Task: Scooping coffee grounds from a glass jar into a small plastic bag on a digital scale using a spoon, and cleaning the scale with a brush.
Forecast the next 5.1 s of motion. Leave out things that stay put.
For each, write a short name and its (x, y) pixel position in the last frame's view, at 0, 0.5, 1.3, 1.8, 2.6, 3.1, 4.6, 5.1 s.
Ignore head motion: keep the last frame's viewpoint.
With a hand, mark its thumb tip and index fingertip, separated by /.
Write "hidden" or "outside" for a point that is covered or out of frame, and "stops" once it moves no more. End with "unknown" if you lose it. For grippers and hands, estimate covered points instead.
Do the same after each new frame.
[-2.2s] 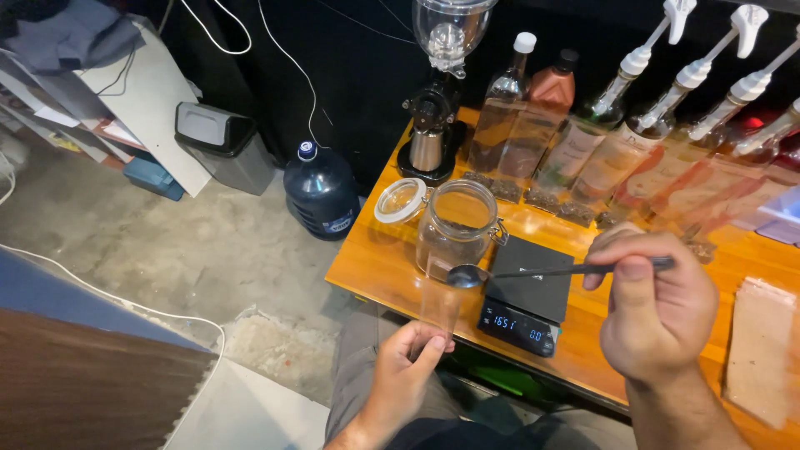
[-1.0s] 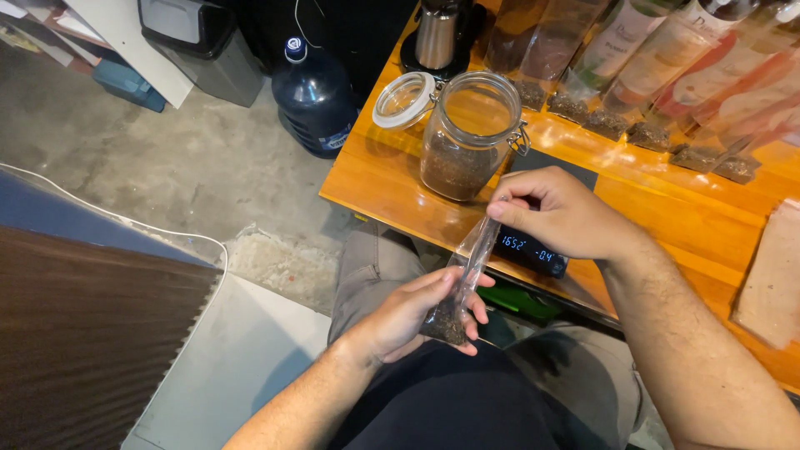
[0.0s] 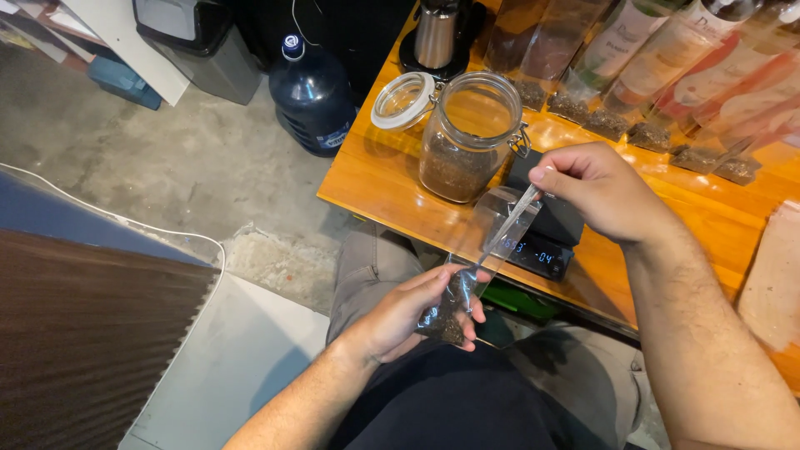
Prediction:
metal spoon: (500, 234) (522, 213) (575, 87) (491, 112) stops
small clear plastic bag with coffee grounds: (471, 273) (468, 272) (436, 253) (427, 246) (676, 238) (598, 181) (579, 190) (579, 190)
left hand: (448, 273)/(486, 279) (446, 270)/(487, 276) (438, 279)/(449, 264) (412, 255)/(447, 245) (415, 286)/(423, 279) (422, 289)/(416, 272) (425, 278)/(424, 263) (429, 277)/(420, 266)
right hand: (531, 173)/(536, 196) (564, 154)/(565, 176) (656, 48)/(649, 77) (509, 170)/(513, 163) (679, 250)/(688, 243) (611, 181)/(615, 179) (685, 240)/(682, 243) (678, 239)/(675, 240)

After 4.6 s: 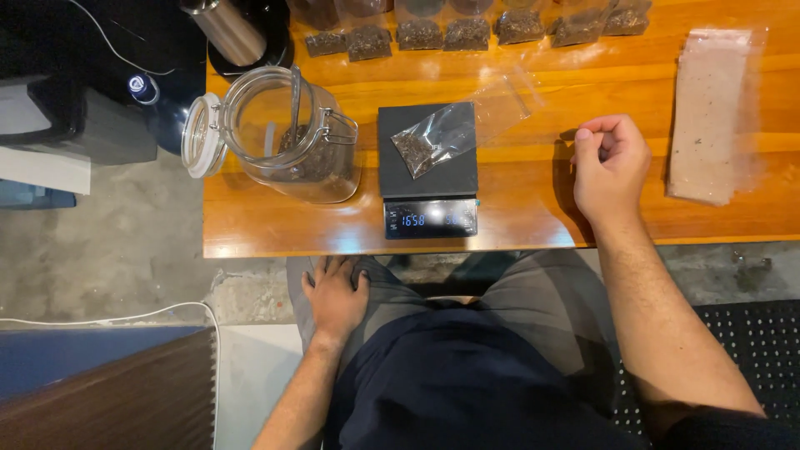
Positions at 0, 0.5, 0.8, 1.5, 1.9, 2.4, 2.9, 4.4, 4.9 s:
metal spoon: (295, 106) (295, 106) (295, 106) (295, 106) (295, 106) (280, 133) (340, 77) (343, 54) (257, 120)
small clear plastic bag with coffee grounds: (458, 129) (458, 129) (458, 129) (334, 270) (312, 264) (269, 268) (282, 261) (325, 261) (384, 251)
left hand: (363, 275)/(359, 257) (363, 274)/(355, 264) (360, 275)/(351, 266) (337, 319)/(304, 259) (302, 295)/(335, 279) (277, 300)/(284, 300) (290, 295)/(296, 286) (328, 305)/(332, 290) (358, 291)/(396, 263)
right hand: (586, 129)/(584, 134) (582, 129)/(579, 132) (528, 150)/(528, 131) (364, 283)/(351, 272) (299, 124)/(275, 91) (249, 122)/(261, 135) (352, 11)/(339, 39) (368, 15)/(345, 22) (356, 263)/(360, 260)

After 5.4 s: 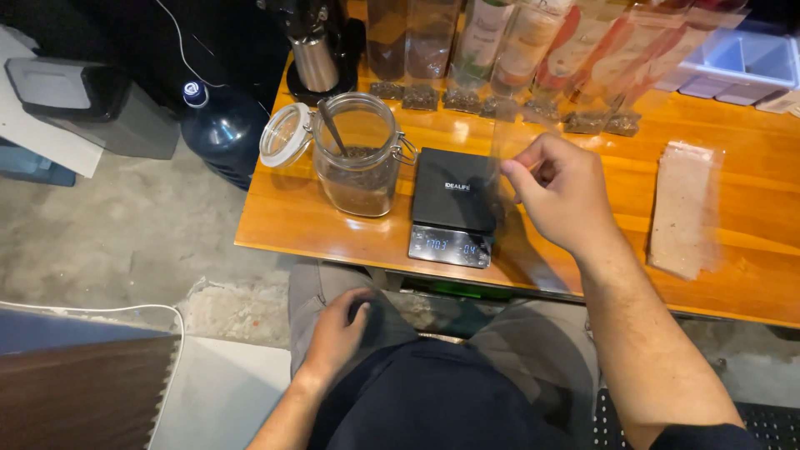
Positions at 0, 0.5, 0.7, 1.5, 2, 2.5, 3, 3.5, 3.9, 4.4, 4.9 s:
small clear plastic bag with coffee grounds: (510, 175) (483, 179) (483, 179) (483, 179) (483, 179) (483, 179) (466, 59) (386, 46) stops
left hand: (370, 302)/(373, 290) (361, 308)/(354, 293) (361, 294)/(355, 282) (361, 287)/(354, 274) (360, 287)/(355, 275) (356, 288)/(354, 275) (354, 291)/(354, 274) (357, 291)/(356, 275) (359, 288)/(358, 275) (360, 289)/(363, 275) (365, 318)/(368, 296)
right hand: (511, 161)/(517, 167) (589, 172)/(589, 176) (598, 187)/(596, 191) (583, 187)/(574, 193) (582, 185)/(578, 188) (519, 185)/(510, 168) (487, 90)/(475, 80) (396, 65)/(388, 48) (401, 56)/(395, 30) (527, 170)/(529, 156) (550, 353)/(553, 340)

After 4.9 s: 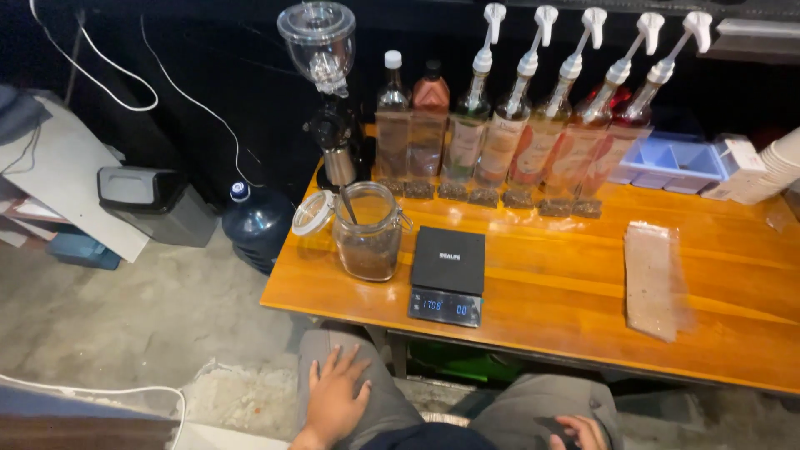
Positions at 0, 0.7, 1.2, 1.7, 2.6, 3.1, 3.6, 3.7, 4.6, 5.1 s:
left hand: (369, 384)/(373, 364) (352, 418)/(368, 403) (365, 402)/(378, 387) (364, 386)/(375, 371) (375, 392)/(387, 378) (372, 393)/(386, 379) (381, 392)/(390, 378) stops
right hand: (555, 430)/(557, 416) outside (557, 441)/(555, 426) (546, 415)/(543, 410) (547, 421)/(542, 415) (532, 411)/(527, 403) (694, 360)/(700, 353) (710, 353)/(727, 347) (723, 324)/(734, 329) (674, 312)/(684, 318)

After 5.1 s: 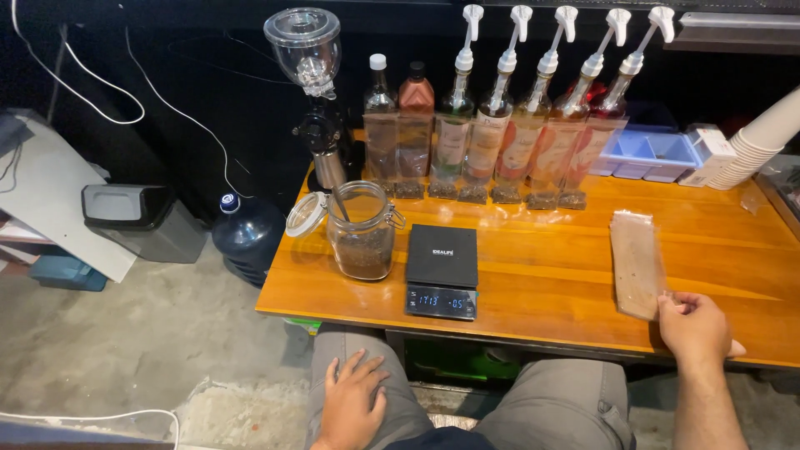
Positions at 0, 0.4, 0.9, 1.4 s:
empty clear plastic bag: (662, 265) (663, 266) (641, 258) (410, 358)
left hand: (382, 390)/(391, 378) (383, 389)/(392, 378) (386, 372)/(395, 367) (396, 354)/(404, 348)
right hand: (665, 297)/(675, 303) (705, 297)/(706, 297) (671, 316)/(680, 318) (467, 377)/(465, 378)

